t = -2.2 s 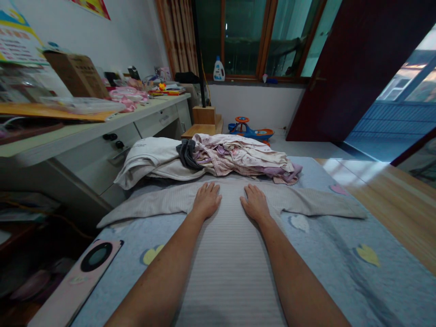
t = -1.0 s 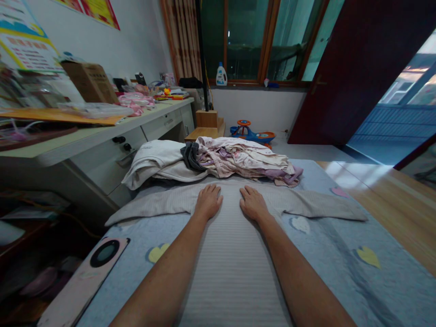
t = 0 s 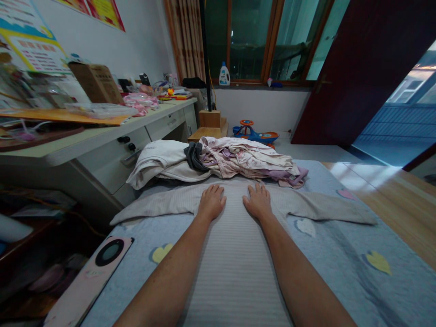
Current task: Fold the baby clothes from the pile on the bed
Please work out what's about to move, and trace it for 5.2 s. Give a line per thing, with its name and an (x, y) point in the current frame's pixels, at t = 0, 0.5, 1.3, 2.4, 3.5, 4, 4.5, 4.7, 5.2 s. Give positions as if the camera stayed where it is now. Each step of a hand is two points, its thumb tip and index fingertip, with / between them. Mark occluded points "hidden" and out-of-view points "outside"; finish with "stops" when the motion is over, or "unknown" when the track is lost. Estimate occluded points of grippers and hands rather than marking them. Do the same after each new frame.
left hand: (224, 197)/(224, 190) (224, 197)/(224, 190) (223, 198)/(224, 196) (222, 211)/(222, 199) (221, 222)/(217, 208) (231, 239)/(227, 215) (220, 226)/(222, 213) (223, 227)/(223, 213) (213, 218)/(217, 209)
right hand: (245, 197)/(249, 187) (246, 197)/(247, 189) (249, 199)/(248, 197) (241, 212)/(245, 200) stops

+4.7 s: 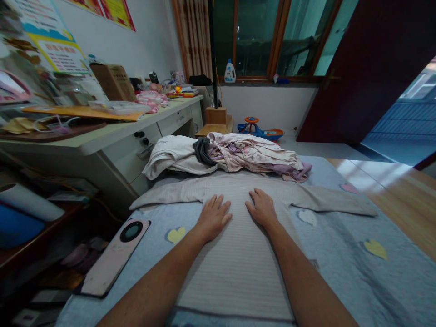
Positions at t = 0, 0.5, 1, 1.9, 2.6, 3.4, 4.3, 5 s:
left hand: (230, 215)/(229, 203) (220, 207)/(224, 200) (236, 224)/(233, 204) (229, 213)/(227, 200) (229, 214)/(227, 200) (231, 215)/(227, 200) (230, 220)/(237, 216) (223, 226)/(221, 208)
right hand: (247, 202)/(249, 194) (247, 202)/(249, 194) (251, 201)/(256, 192) (264, 204)/(263, 197) (262, 210)/(266, 198) (260, 210)/(265, 200) (253, 220)/(255, 206) (264, 216)/(272, 205)

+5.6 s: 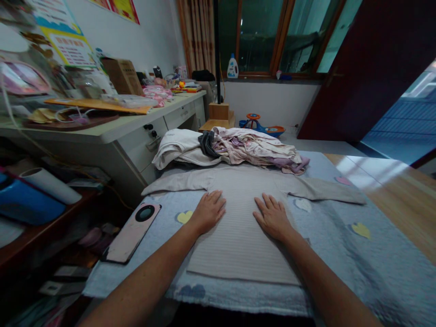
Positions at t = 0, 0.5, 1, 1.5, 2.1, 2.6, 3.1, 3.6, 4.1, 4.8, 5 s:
left hand: (224, 210)/(226, 202) (233, 229)/(233, 211) (234, 231)/(233, 210) (234, 231)/(233, 211) (233, 229)/(233, 211) (233, 229)/(232, 211) (234, 231)/(240, 222) (231, 229)/(237, 225) (227, 225)/(232, 216) (232, 230)/(233, 214) (232, 230)/(233, 215)
right hand: (255, 212)/(256, 199) (253, 215)/(250, 210) (246, 225)/(249, 205) (262, 215)/(273, 201) (267, 219)/(271, 206) (258, 229)/(258, 213) (258, 231)/(250, 224) (268, 232)/(265, 232) (270, 234)/(270, 219) (252, 246)/(245, 225) (257, 243)/(254, 222)

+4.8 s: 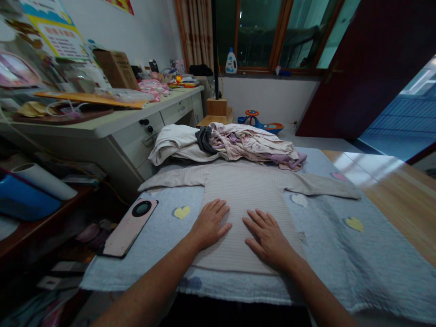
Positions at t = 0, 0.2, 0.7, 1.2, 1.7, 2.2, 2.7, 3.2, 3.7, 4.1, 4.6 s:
left hand: (229, 224)/(230, 209) (229, 225)/(230, 210) (229, 226)/(238, 220) (224, 218)/(229, 208) (226, 221)/(227, 207) (229, 225)/(230, 210) (227, 233)/(234, 225) (228, 243)/(234, 225) (238, 235)/(235, 227) (240, 237)/(244, 221) (231, 235)/(232, 213)
right hand: (248, 240)/(242, 220) (254, 237)/(251, 217) (263, 232)/(266, 214) (267, 235)/(268, 219) (252, 232)/(248, 225) (257, 240)/(252, 229) (267, 237)/(270, 243) (255, 232)/(264, 230) (271, 230)/(265, 224) (269, 231)/(270, 218) (275, 234)/(274, 221)

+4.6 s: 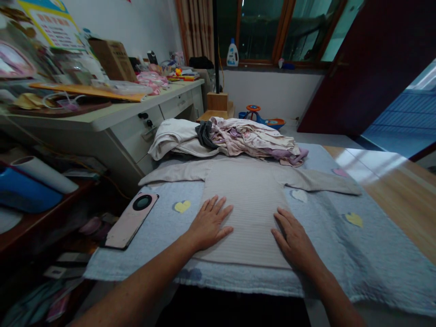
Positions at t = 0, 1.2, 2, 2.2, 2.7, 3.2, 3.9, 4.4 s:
left hand: (231, 229)/(232, 208) (229, 223)/(230, 206) (228, 190)/(226, 181) (227, 188)/(225, 179) (227, 189)/(225, 179) (227, 189)/(225, 178) (230, 184)/(226, 179) (232, 170)/(230, 163)
right hand: (274, 229)/(273, 216) (242, 212)/(240, 199) (255, 202)/(259, 193) (263, 192)/(266, 190) (257, 176)/(260, 173) (261, 176)/(262, 173) (263, 173)/(257, 168) (257, 172)/(258, 166)

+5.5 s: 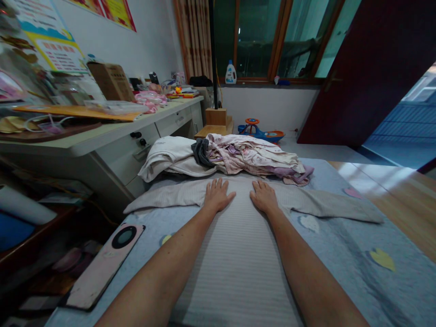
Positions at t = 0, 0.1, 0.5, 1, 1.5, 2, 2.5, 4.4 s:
left hand: (234, 193)/(227, 182) (236, 194)/(227, 182) (232, 192)/(227, 182) (228, 191)/(226, 185) (226, 191)/(226, 187) (225, 192)/(226, 189) (226, 194)/(227, 191) (186, 197)/(178, 189)
right hand: (252, 191)/(253, 182) (251, 191)/(254, 182) (252, 191)/(256, 184) (257, 191)/(262, 184) (260, 191)/(260, 189) (259, 196)/(260, 192) (263, 197)/(263, 194) (240, 214)/(239, 204)

